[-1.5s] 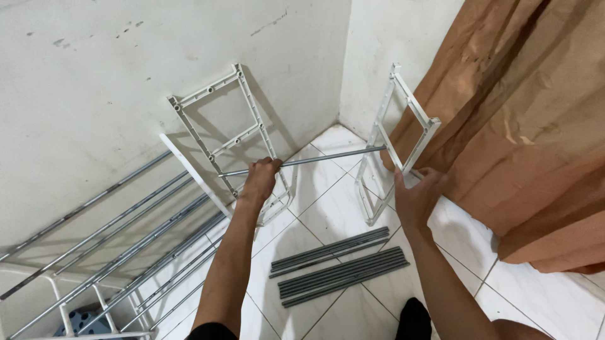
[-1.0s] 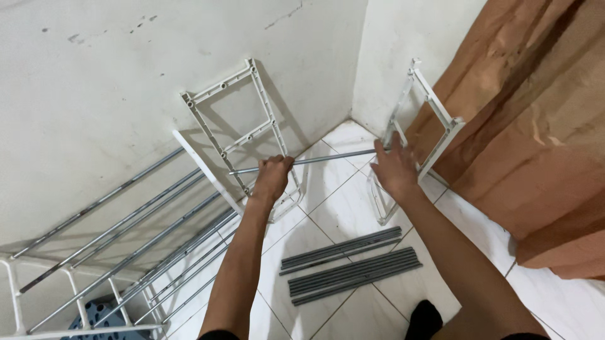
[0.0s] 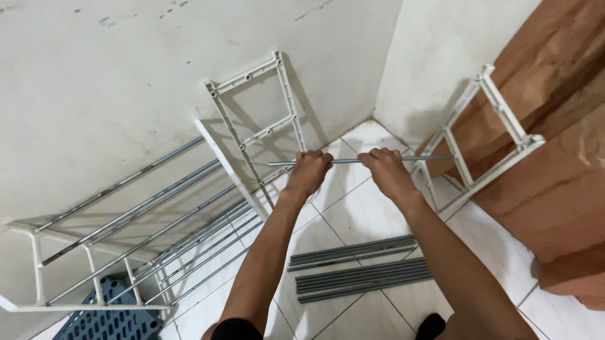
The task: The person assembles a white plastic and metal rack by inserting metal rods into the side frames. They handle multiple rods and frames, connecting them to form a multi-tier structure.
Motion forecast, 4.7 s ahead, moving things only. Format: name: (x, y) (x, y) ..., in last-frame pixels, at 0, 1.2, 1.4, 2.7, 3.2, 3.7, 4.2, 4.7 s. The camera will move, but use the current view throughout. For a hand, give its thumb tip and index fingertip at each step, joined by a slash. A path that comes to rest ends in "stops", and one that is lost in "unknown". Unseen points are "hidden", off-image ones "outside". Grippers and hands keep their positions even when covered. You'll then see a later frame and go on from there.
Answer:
white plastic side frame: (268, 131) (279, 150) (275, 149) (254, 160) (255, 163) (254, 165) (244, 168) (249, 170)
white plastic side frame: (458, 157) (458, 155) (456, 151) (448, 155) (443, 155) (440, 156) (436, 156) (434, 155)
gray metal rod: (361, 161) (361, 165) (362, 166) (357, 158) (353, 158) (352, 162) (348, 164) (347, 164)
left hand: (329, 168)/(332, 161) (255, 116)/(242, 111) (262, 121)/(252, 113) (246, 175)/(234, 166) (247, 178)/(236, 170) (244, 181)/(233, 171) (239, 187)/(220, 174) (240, 193)/(222, 181)
right hand: (371, 165)/(361, 160) (375, 168)/(361, 162) (376, 168)/(362, 164) (367, 160)/(353, 154) (364, 162)/(349, 156) (358, 164)/(345, 159) (359, 166)/(343, 161) (354, 166)/(343, 163)

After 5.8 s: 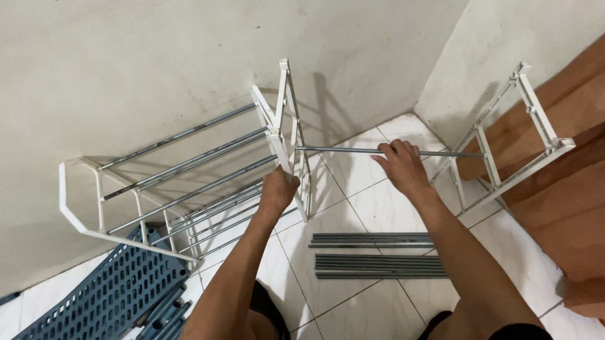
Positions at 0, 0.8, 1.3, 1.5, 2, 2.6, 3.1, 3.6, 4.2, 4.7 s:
left hand: (296, 179)/(287, 173) (303, 177)/(298, 181) (305, 178)/(301, 178) (306, 176)/(301, 174) (305, 175)/(298, 177) (305, 177)/(296, 164) (304, 175)/(297, 166) (305, 176)/(296, 168) (304, 174)/(297, 176) (304, 176)/(297, 170)
right hand: (375, 158)/(380, 151) (359, 159)/(366, 159) (359, 155)/(364, 156) (357, 159)/(365, 152) (362, 161)/(365, 147) (467, 156)/(489, 152) (467, 153)/(483, 154) (448, 150)/(466, 123) (342, 152)/(348, 151) (335, 152)/(341, 151)

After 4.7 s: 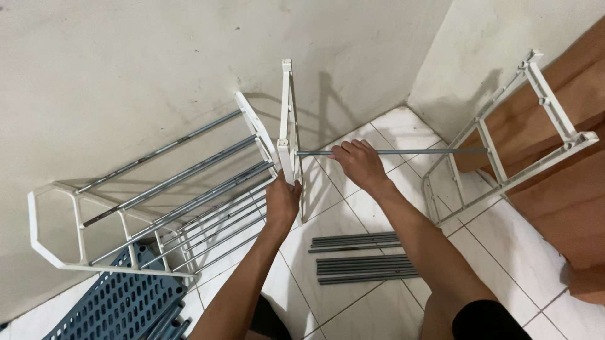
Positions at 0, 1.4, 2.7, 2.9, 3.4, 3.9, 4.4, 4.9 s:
white plastic side frame: (491, 150) (491, 152) (494, 155) (498, 157) (498, 153) (500, 155) stops
right hand: (331, 156)/(337, 155) (351, 155)/(358, 155) (347, 159)/(352, 152) (348, 156)/(355, 156) (346, 157)/(354, 153) (346, 155)/(358, 159) (351, 161)/(355, 147) (471, 178)/(501, 156)

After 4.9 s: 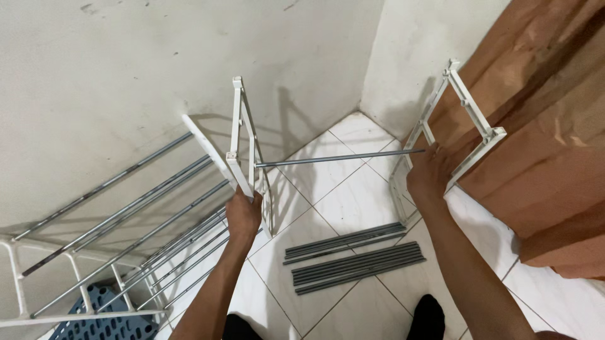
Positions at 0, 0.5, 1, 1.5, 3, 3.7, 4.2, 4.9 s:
left hand: (257, 194)/(250, 192) (255, 194)/(249, 196) (253, 194)/(249, 204) (254, 196)/(247, 209) (268, 212)/(255, 227) (267, 213)/(253, 225) (301, 257)/(300, 260) (325, 256)/(328, 247)
right hand: (417, 166)/(439, 143) (413, 175)/(416, 162) (429, 166)/(432, 150) (433, 166)/(431, 150) (420, 187)/(445, 172) (428, 197)/(447, 182) (411, 229)/(420, 225) (361, 247)/(361, 238)

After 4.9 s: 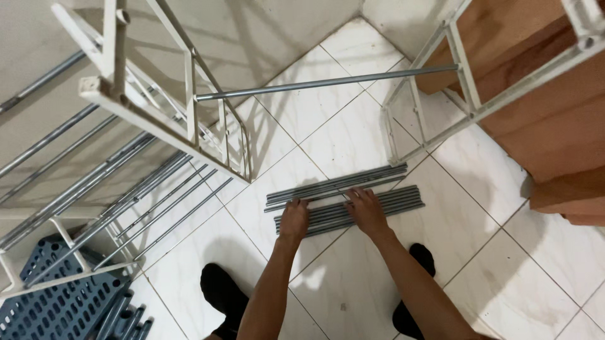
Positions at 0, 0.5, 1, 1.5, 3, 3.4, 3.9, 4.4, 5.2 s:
white plastic side frame: (190, 94) (190, 94) (190, 94) (190, 94) (190, 94) (190, 94) (168, 91) (180, 88) (171, 93)
gray metal rod: hidden hidden hidden (332, 190) (368, 189) (356, 121) (331, 30) (339, 31) (329, 40)
bunch of gray metal rods: (337, 187) (336, 187) (336, 195) (338, 211) stops
left hand: (304, 211)/(307, 201) (294, 206)/(299, 189) (293, 210)/(296, 196) (286, 212)/(292, 197) (256, 181)/(256, 177) (231, 139)/(231, 121) (199, 83)/(196, 79) (206, 84)/(198, 80) (199, 85)/(181, 75)
right hand: (346, 204)/(347, 192) (347, 191)/(345, 177) (352, 194)/(347, 187) (348, 197)/(347, 191) (362, 200)/(367, 185) (346, 130)/(351, 116) (321, 41)/(318, 28) (326, 41)/(328, 33) (314, 50)/(317, 41)

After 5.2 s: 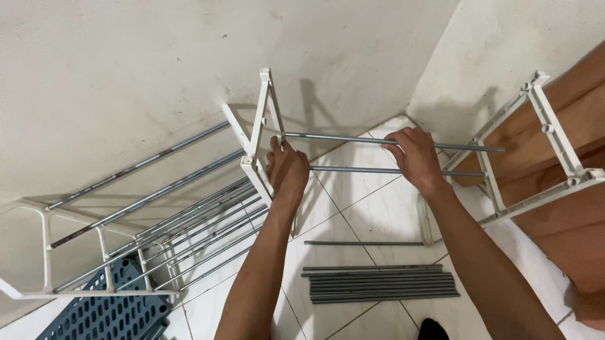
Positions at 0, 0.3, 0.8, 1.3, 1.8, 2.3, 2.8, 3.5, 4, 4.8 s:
left hand: (298, 155)/(287, 148) (298, 155)/(286, 150) (298, 155)/(286, 147) (298, 155)/(286, 148) (301, 155)/(287, 147) (302, 155)/(295, 160) (309, 154)/(298, 165) (306, 157)/(287, 145) stops
right hand: (384, 146)/(387, 141) (384, 147)/(386, 142) (382, 145)/(386, 140) (382, 146)/(386, 142) (382, 147)/(385, 142) (379, 142)/(382, 140) (374, 141)/(376, 134) (369, 143)/(372, 139) stops

